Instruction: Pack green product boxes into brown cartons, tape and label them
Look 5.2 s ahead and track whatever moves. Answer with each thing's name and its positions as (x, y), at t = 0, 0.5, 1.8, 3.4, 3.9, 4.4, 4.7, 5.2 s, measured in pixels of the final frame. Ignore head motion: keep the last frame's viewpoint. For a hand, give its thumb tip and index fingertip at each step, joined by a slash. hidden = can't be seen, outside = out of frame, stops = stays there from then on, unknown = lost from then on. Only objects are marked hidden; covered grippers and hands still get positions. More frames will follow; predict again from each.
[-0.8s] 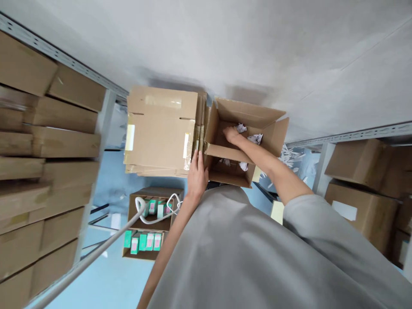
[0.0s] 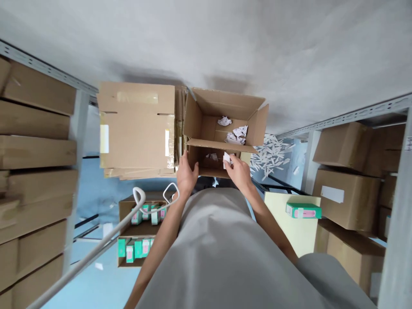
small brown carton: (212, 161) (214, 164) (290, 275) (323, 287) (306, 271) (305, 265) stops
green product box: (304, 211) (304, 211) (304, 211) (305, 201) (304, 257) (279, 233) (274, 228) (222, 165)
left hand: (196, 163)/(186, 149) (196, 165)/(190, 152) (272, 233)/(276, 225) (303, 220)/(303, 212) (321, 287)/(330, 276) (302, 252)/(313, 259) (297, 245)/(305, 252) (306, 250)/(318, 255)
right hand: (225, 161)/(225, 161) (227, 165)/(225, 159) (296, 300)/(279, 282) outside (305, 284)/(306, 279) (297, 283)/(316, 284) (293, 278)/(303, 273) (298, 283)/(306, 284)

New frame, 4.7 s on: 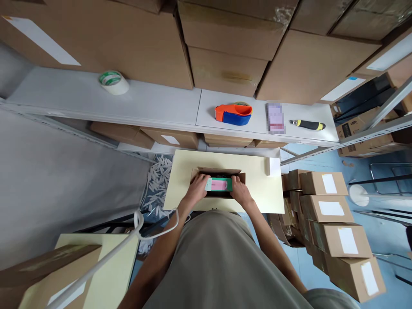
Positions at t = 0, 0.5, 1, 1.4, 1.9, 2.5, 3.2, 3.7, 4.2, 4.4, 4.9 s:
small brown carton: (219, 183) (218, 184) (219, 186) (214, 195) (157, 248) outside outside outside outside outside outside
green product box: (219, 185) outside stops
left hand: (202, 190)/(211, 179) (201, 185)/(205, 173) (195, 183)/(194, 186) (185, 204)/(186, 205) (123, 283)/(129, 277) outside outside outside outside outside outside
right hand: (234, 191)/(231, 180) (236, 188)/(238, 180) (243, 187)/(243, 190) (239, 189)/(238, 192) (181, 221)/(185, 223) (83, 286)/(94, 283) outside unknown

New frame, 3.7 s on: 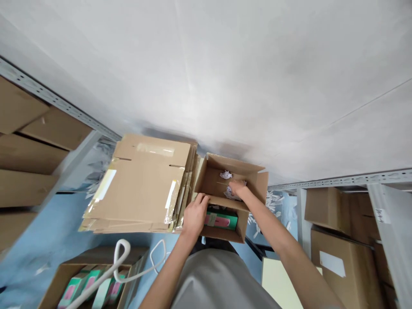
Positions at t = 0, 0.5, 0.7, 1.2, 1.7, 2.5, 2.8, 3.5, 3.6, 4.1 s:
small brown carton: (223, 222) (223, 224) (225, 225) (218, 222) (219, 224) (247, 261) (282, 306) outside outside outside
crumpled white paper wad: hidden hidden (226, 182) (235, 222) (232, 220) hidden hidden hidden hidden hidden
left hand: (203, 204)/(209, 200) (202, 204)/(210, 200) (204, 204)/(210, 199) (208, 201)/(211, 198) (205, 216)/(203, 201) (221, 239)/(221, 237) (258, 267)/(256, 265) outside outside outside

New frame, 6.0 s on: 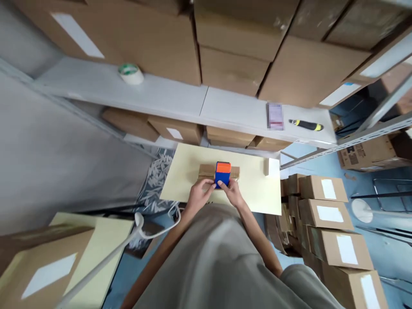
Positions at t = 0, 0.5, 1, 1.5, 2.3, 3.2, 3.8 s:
small brown carton: (212, 173) (212, 173) (212, 173) (212, 173) (212, 173) (217, 177) (222, 178)
orange and blue tape dispenser: (223, 174) (215, 186) (215, 191) (214, 191) (219, 178) (222, 177) (224, 176)
left hand: (213, 185)/(212, 184) (204, 180)/(206, 180) (208, 189)/(207, 184) (205, 184)/(203, 182) (190, 172)/(190, 177) (198, 174)/(198, 176) (206, 167)/(207, 161)
right hand: (218, 181)/(217, 178) (214, 194)/(213, 191) (216, 199)/(218, 194) (217, 199)/(220, 194) (221, 182)/(231, 181) unknown

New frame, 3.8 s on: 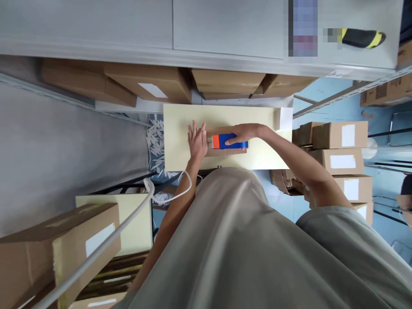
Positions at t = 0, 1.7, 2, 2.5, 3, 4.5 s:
orange and blue tape dispenser: (230, 142) hidden (268, 140) (266, 141) (266, 141) (269, 181)
left hand: (204, 131)/(205, 123) (215, 135)/(201, 121) (217, 137)/(195, 123) (206, 146)/(204, 151) (212, 166)/(204, 159) (258, 176)/(254, 176)

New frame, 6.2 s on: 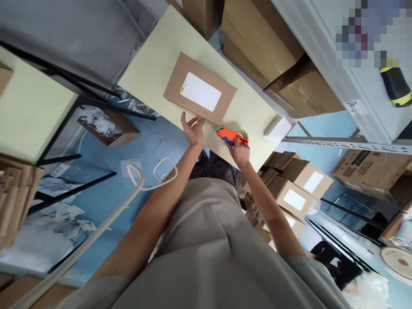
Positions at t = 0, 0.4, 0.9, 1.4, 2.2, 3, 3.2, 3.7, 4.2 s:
small brown carton: (200, 90) (206, 87) (210, 92) (211, 90) (217, 97) (217, 96) (215, 96) (208, 90) (209, 92)
orange and blue tape dispenser: (232, 137) (229, 139) (235, 154) (250, 121) (202, 124) (256, 145) (248, 136) (224, 133) (250, 131)
left hand: (203, 115)/(197, 108) (216, 105)/(198, 93) (205, 113)/(196, 92) (205, 113)/(197, 92) (238, 103)/(225, 81) (230, 111)/(236, 84) (225, 115)/(234, 90) (220, 127)/(229, 119) (217, 128)/(227, 123)
right hand: (225, 141)/(233, 139) (221, 143)/(227, 141) (225, 159)/(231, 156) (243, 126)/(249, 119) (196, 134)/(190, 132) (245, 149)/(250, 147) (239, 140)/(244, 136) (214, 140)/(218, 134) (243, 135)/(250, 130)

